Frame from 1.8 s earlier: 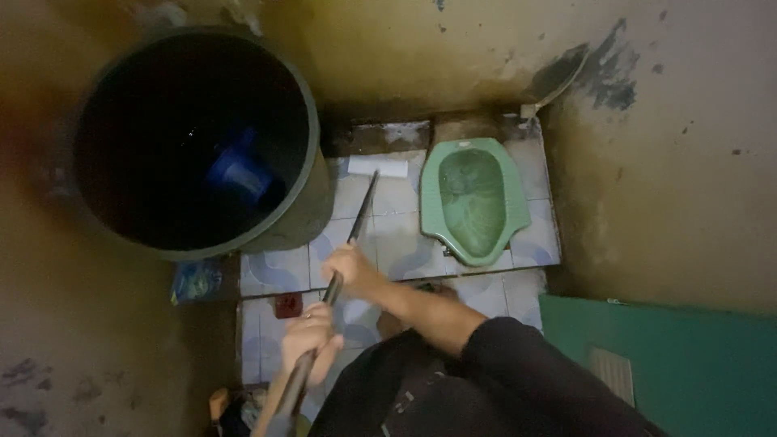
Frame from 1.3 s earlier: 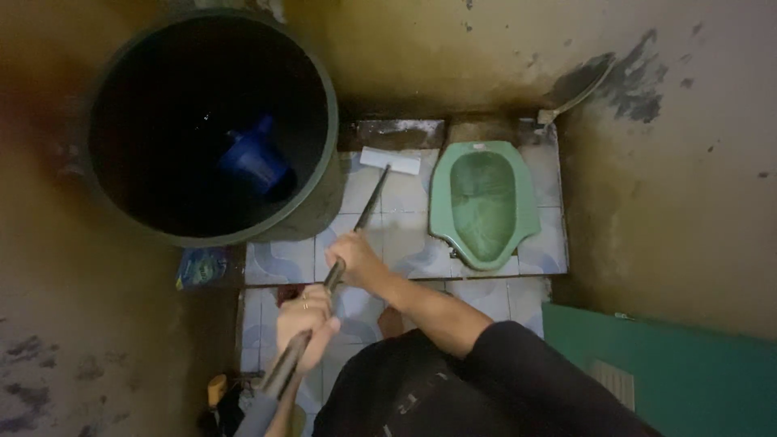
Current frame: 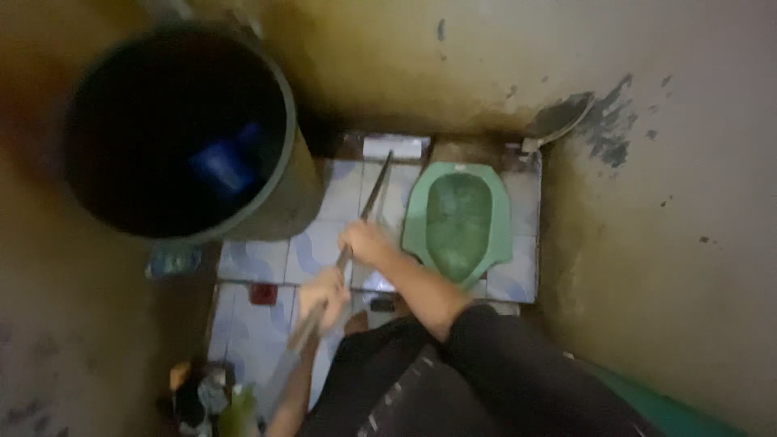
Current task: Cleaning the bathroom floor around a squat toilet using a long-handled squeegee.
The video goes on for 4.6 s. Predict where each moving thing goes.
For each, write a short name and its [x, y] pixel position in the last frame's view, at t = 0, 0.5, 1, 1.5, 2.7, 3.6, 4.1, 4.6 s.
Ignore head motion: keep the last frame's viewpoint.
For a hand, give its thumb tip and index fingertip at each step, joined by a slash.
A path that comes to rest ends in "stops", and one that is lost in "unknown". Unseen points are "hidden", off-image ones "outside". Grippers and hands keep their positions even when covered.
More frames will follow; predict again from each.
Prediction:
long-handled squeegee with white head: [365, 214] [370, 233] [352, 235] [328, 260] [347, 242] [326, 251] [353, 244] [364, 233]
left hand: [350, 293]/[337, 304] [358, 328]/[340, 339] [333, 333]/[317, 340] [315, 365]/[297, 380] [328, 332]/[310, 345] [322, 352]/[301, 371] [333, 346]/[312, 359] [353, 341]/[335, 344]
right hand: [348, 251]/[347, 251] [344, 276]/[350, 275] [331, 283]/[332, 278] [313, 310]/[313, 310] [328, 281]/[327, 277] [308, 297]/[314, 294] [333, 282]/[338, 283] [341, 281]/[347, 278]

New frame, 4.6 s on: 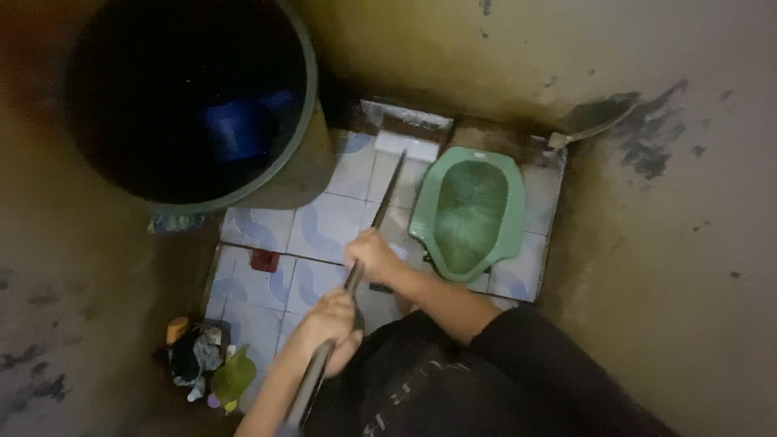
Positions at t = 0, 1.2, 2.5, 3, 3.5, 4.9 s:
long-handled squeegee with white head: [378, 221] [374, 212] [347, 243] [345, 274] [361, 279] [379, 303]
left hand: [359, 333]/[340, 335] [339, 307]/[318, 318] [285, 341]/[257, 335] [269, 379]/[239, 370] [291, 376]/[266, 363] [305, 406]/[303, 388]
right hand: [348, 267]/[355, 265] [337, 247]/[342, 248] [304, 249]/[312, 255] [295, 282]/[305, 288] [311, 279]/[318, 285] [347, 270]/[348, 287]

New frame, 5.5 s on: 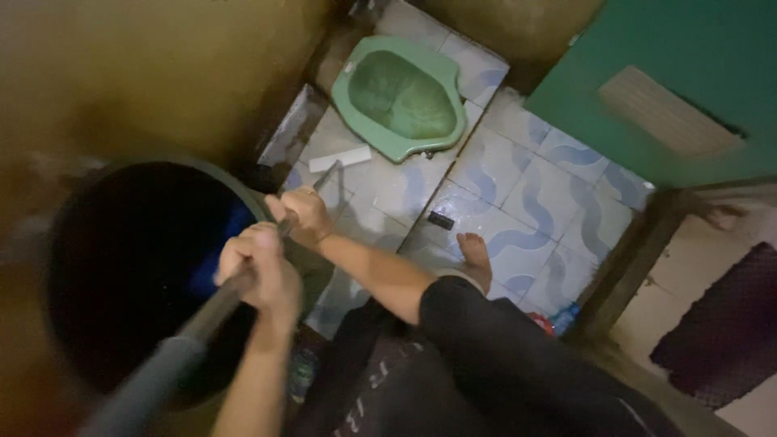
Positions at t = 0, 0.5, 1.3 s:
long-handled squeegee with white head: [318, 185] [350, 220] [328, 221]
left hand: [262, 232]/[266, 257] [246, 292]/[228, 300] [271, 308]/[236, 315]
right hand: [270, 202]/[292, 213] [282, 226]/[305, 234] [268, 233]/[289, 241]

